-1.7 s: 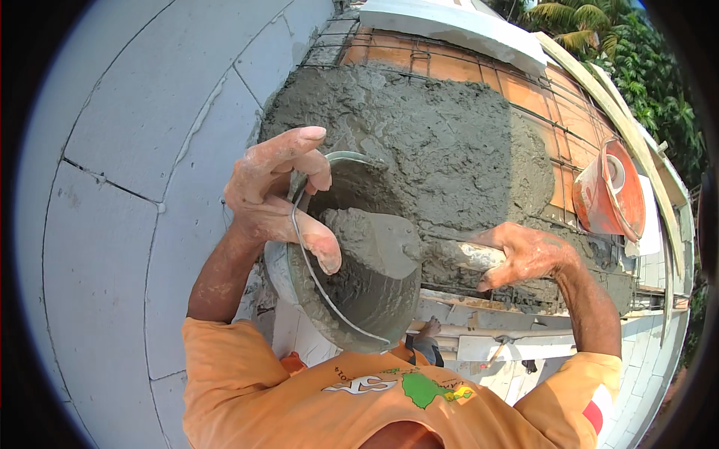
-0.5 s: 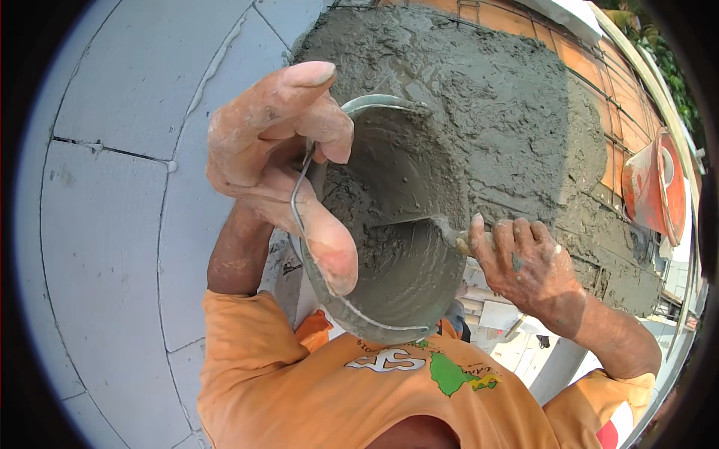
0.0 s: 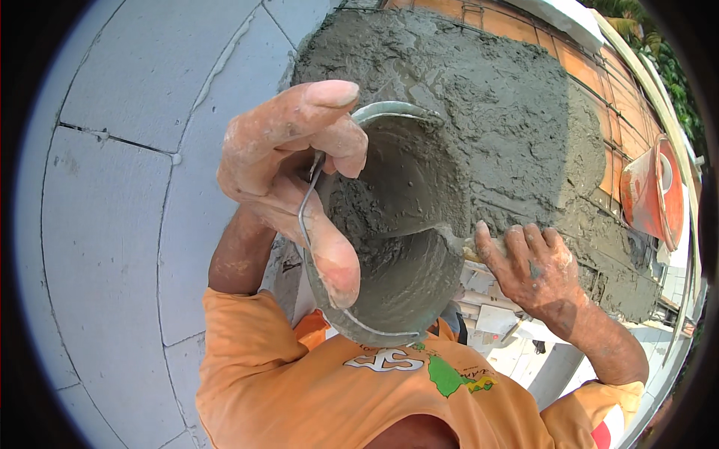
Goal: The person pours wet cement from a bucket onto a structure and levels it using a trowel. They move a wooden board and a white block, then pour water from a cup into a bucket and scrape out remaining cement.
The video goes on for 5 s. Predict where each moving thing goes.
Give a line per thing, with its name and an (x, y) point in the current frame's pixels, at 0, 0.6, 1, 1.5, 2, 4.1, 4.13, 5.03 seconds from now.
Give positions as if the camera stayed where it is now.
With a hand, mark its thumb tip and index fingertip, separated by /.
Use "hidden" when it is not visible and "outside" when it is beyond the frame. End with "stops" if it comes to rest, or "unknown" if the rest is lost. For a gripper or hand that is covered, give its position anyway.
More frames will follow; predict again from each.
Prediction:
gray cement bucket: (388, 224) (411, 234) (424, 266) (444, 211) (365, 219) (279, 219) (281, 216) (260, 175)
trowel with wooden handle: (447, 236) (446, 210) (469, 248) (451, 259) (522, 57) (523, 176) (536, 175) (574, 275)
left hand: (349, 282)/(348, 65) (368, 305)/(415, 137) (402, 325)/(476, 179) (340, 313)/(342, 77) (289, 303)/(206, 116) (121, 279)/(87, 182) (125, 265)/(96, 169) (71, 222)/(52, 153)
right hand: (508, 248)/(490, 217) (508, 246)/(491, 205) (501, 261)/(497, 246) (502, 293)/(487, 269) (548, 118)/(558, 80) (533, 213)/(551, 205) (542, 212)/(561, 205) (559, 301)/(555, 304)

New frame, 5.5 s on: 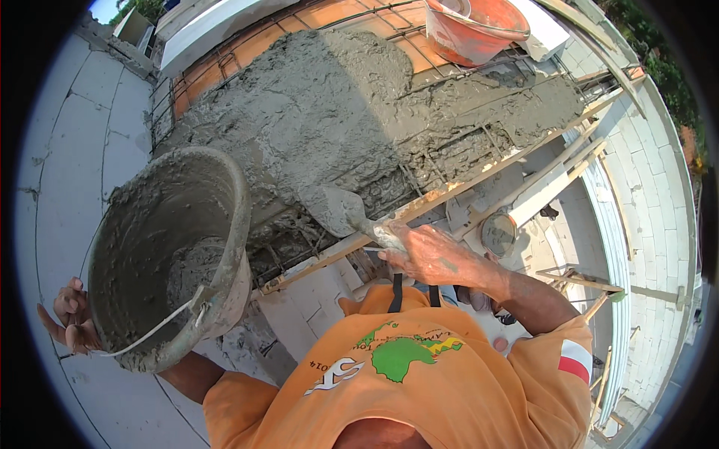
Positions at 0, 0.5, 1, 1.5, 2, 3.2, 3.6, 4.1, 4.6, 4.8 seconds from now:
gray cement bucket: (171, 260) (170, 248) (170, 231) (170, 209) (223, 169) (571, 243) (527, 294) (489, 308) (480, 303) (479, 309)
trowel with wooden handle: (359, 221) (501, 122) (533, 129) (480, 144) (541, 116) (504, 87) stops
left hand: (69, 323)/(56, 310) (71, 341)/(47, 293) (64, 301)/(37, 278) unknown
right hand: (389, 253)/(401, 236) (509, 156)/(524, 145) (533, 152)/(549, 157) (496, 180)/(509, 177) (556, 135)/(554, 142) (613, 246)/(609, 235) (557, 290)/(550, 294) (510, 312)/(506, 314) (495, 310)/(493, 311) (495, 312)/(492, 313)

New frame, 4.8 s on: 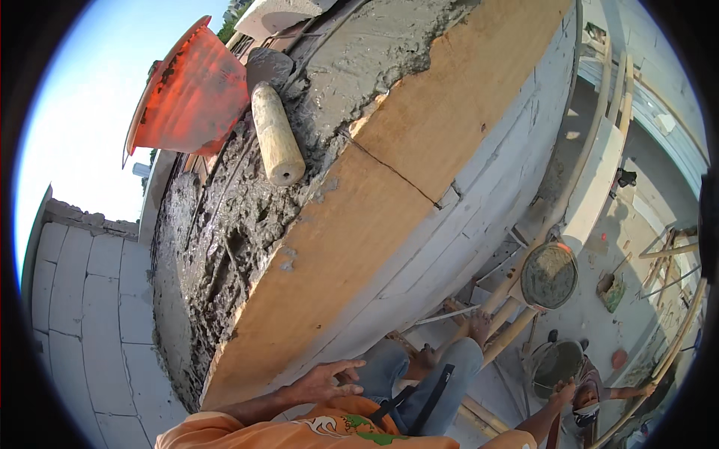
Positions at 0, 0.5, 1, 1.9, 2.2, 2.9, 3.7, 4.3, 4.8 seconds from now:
gray cement bucket: (557, 369) (572, 363) outside hidden hidden hidden hidden hidden hidden
orange water bucket: (191, 95) (191, 95) (191, 95) (191, 95) (191, 95) (237, 86) (201, 89) (105, 244) (114, 314)
white plastic cup: (146, 101) (146, 101) (146, 101) (146, 101) (146, 101) (146, 101) (145, 125) (78, 264) (109, 308)
left hand: (359, 388)/(363, 360) (357, 369)/(357, 340) (228, 374)/(196, 340) (232, 342)/(198, 324) (229, 341)/(197, 324) (103, 214)/(126, 208) (81, 70)/(92, 69) (37, 220)/(42, 209) (50, 273)/(55, 268)
right hand: (575, 375)/(571, 377) (592, 366)/(590, 364) unknown

